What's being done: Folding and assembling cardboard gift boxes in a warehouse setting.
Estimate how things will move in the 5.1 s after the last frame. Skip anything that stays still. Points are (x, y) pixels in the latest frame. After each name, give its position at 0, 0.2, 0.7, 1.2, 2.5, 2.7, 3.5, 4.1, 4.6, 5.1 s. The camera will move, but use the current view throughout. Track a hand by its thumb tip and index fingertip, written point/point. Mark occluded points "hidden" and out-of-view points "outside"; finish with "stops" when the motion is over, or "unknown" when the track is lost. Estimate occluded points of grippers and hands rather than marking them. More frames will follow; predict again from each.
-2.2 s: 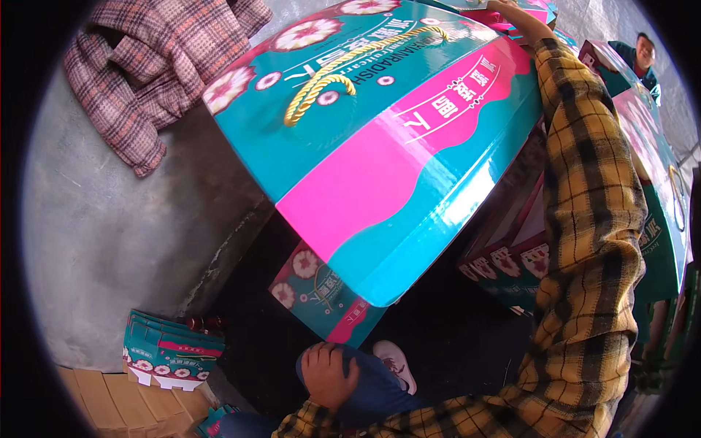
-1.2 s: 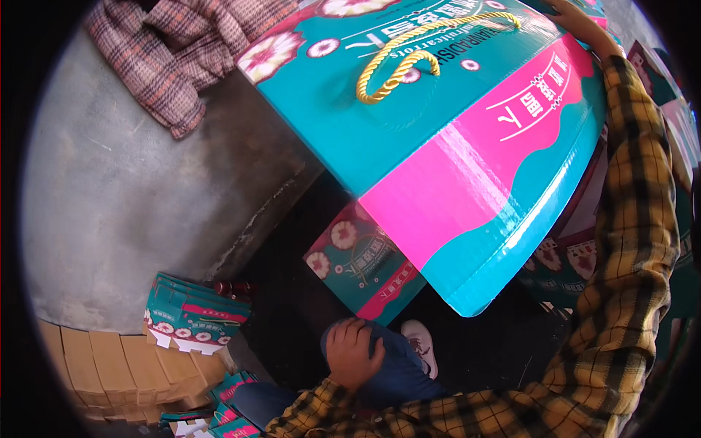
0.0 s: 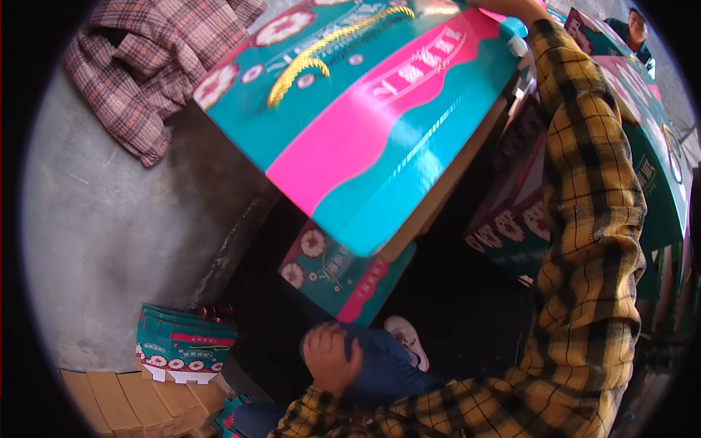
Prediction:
teal and pink gift box with rope handle: (342, 274) (342, 274) (342, 274) (342, 274) (342, 274) (337, 266) (346, 257) (351, 243) outside outside
left hand: (355, 340)/(345, 331) (347, 344)/(338, 336) (341, 355)/(331, 349) unknown
right hand: outside (512, 4)/outside (505, 248)/(494, 254) (529, 237)/(518, 236) (366, 337)/(368, 336) (350, 339)/(348, 339) (358, 323)/(361, 330) (359, 287)/(358, 286) (367, 294)/(375, 294) (361, 266)/(362, 261)

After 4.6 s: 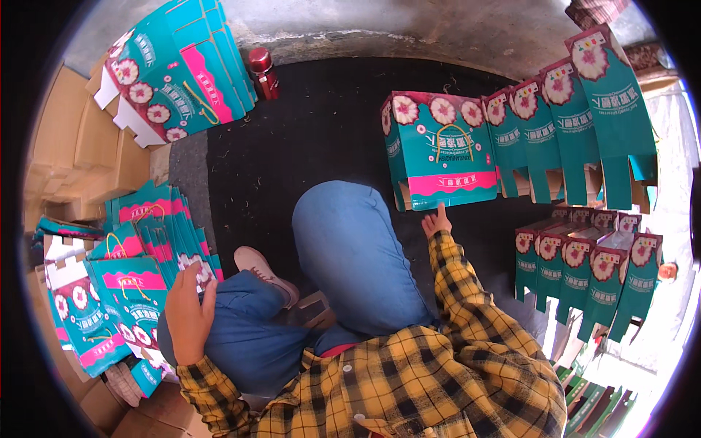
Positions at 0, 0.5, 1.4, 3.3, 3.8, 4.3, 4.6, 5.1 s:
teal and pink gift box with rope handle: (131, 304) (131, 304) (148, 318) (254, 200) (253, 202) (260, 162) (259, 155) (270, 153)
left hand: (211, 277)/(198, 259) (213, 275)/(198, 258) (193, 328)/(194, 323) (204, 264)/(148, 222) (251, 240)/(190, 203) (226, 247)/(200, 207) (243, 255)/(231, 218) (261, 265)/(248, 226)
right hand: (443, 197)/(437, 204) (469, 175)/(468, 172) (291, 221)/(295, 209) (237, 141)/(258, 158) (245, 151)/(252, 162) (290, 81)/(294, 94) (293, 59)/(292, 28) (296, 44)/(303, 34)

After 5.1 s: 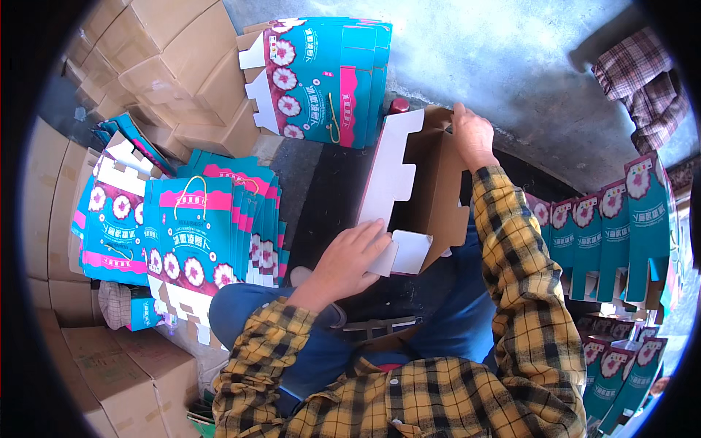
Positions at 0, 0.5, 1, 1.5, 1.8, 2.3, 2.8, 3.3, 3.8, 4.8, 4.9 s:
teal and pink gift box with rope handle: (416, 188) (412, 195) (411, 201) (409, 201) (418, 201) (426, 205) (415, 200) (407, 201) (371, 204) (370, 209) (368, 210)
left hand: (376, 268)/(389, 232) (370, 268)/(383, 230) (365, 275)/(386, 232) (376, 285)/(391, 235) (385, 278)/(401, 255) (388, 288)/(400, 277) (380, 260)/(387, 242) (406, 267)/(410, 246) (337, 235)/(318, 211) (298, 219)/(283, 205) (280, 218)/(289, 215)
right hand: (453, 118)/(460, 113) (415, 251)/(427, 240) (421, 296)/(426, 280) (413, 305)/(422, 286) (410, 247)/(426, 238) (466, 110)/(471, 112) (445, 145)/(450, 150) (446, 155)/(450, 142) (425, 166)/(422, 160) (440, 150)/(442, 147) (440, 150)/(434, 162)

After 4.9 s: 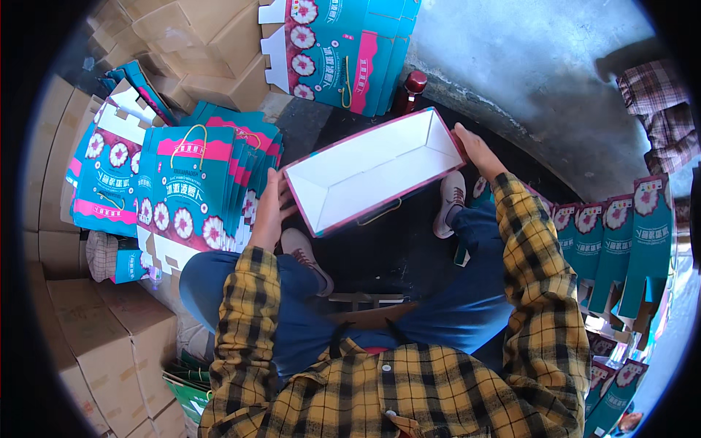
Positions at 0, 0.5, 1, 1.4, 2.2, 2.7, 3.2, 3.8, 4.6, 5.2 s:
teal and pink gift box with rope handle: (372, 173) (383, 203) (388, 190) (389, 200) (386, 194) (378, 195) (388, 196) (383, 193) (529, 158) (535, 218)
left hand: (277, 170)/(287, 170) (292, 190)/(312, 191) (269, 193)/(295, 185) (298, 193)/(302, 191) (323, 203)/(315, 202) (295, 191)/(306, 194) (332, 216)/(315, 200) (316, 200)/(317, 205) (478, 184)/(469, 150) (516, 215)/(501, 222)
right hand: (455, 123)/(447, 135) (454, 142)/(440, 150) (463, 142)/(449, 135) (454, 148)/(445, 165) (441, 136)/(444, 149) (427, 186)/(431, 151) (444, 159)/(461, 148) (432, 187)/(444, 161) (561, 212)/(581, 200) (543, 281)/(552, 277)

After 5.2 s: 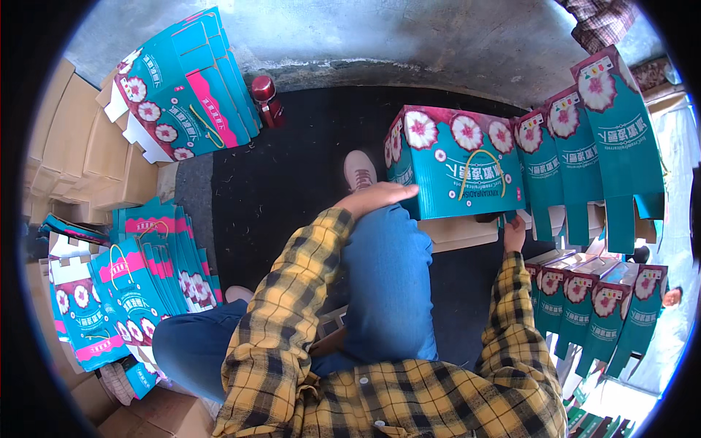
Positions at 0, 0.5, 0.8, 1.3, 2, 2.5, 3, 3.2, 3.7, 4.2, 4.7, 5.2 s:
teal and pink gift box with rope handle: (126, 301) (126, 301) (126, 301) (134, 319) (138, 316) (128, 332) (71, 309) (120, 243) (176, 267) (198, 255) (215, 211) (212, 235)
left hand: (416, 187)/(409, 197) (157, 271)/(158, 247) (181, 342)/(183, 335) (173, 325)/(179, 319) (175, 333)/(180, 328) (153, 348)/(155, 343) (97, 370)/(98, 362) (91, 329)/(85, 316) (119, 272)/(100, 258) (236, 270)/(176, 225) (190, 294)/(166, 260) (226, 323)/(213, 287)
right hand: (504, 220)/(513, 210) (463, 198)/(459, 183) (333, 255)/(324, 225) (297, 265)/(286, 243) (310, 253)/(302, 232) (319, 251)/(309, 230) (334, 241)/(328, 219) (320, 218)/(306, 190) (249, 234)/(263, 227) (211, 212)/(223, 226) (279, 119)/(285, 133) (265, 135)/(275, 145)

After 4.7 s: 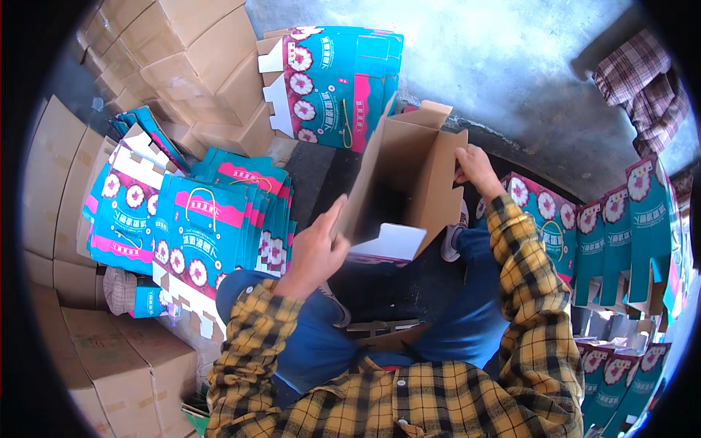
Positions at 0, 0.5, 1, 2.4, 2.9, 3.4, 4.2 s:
teal and pink gift box with rope handle: (400, 181) (395, 194) (401, 199) (388, 199) (382, 206) stops
left hand: (337, 233)/(339, 194) (353, 271)/(367, 234) (356, 275)/(371, 238) (396, 272)/(398, 249) (347, 246)/(346, 228) (360, 248)/(357, 222) (328, 216)/(306, 196)
right hand: (451, 146)/(447, 157) (441, 151)/(440, 162) (398, 277)/(398, 262) (452, 164)/(455, 157) (444, 168)/(438, 186) (419, 221)/(407, 190) (446, 165)/(452, 156)

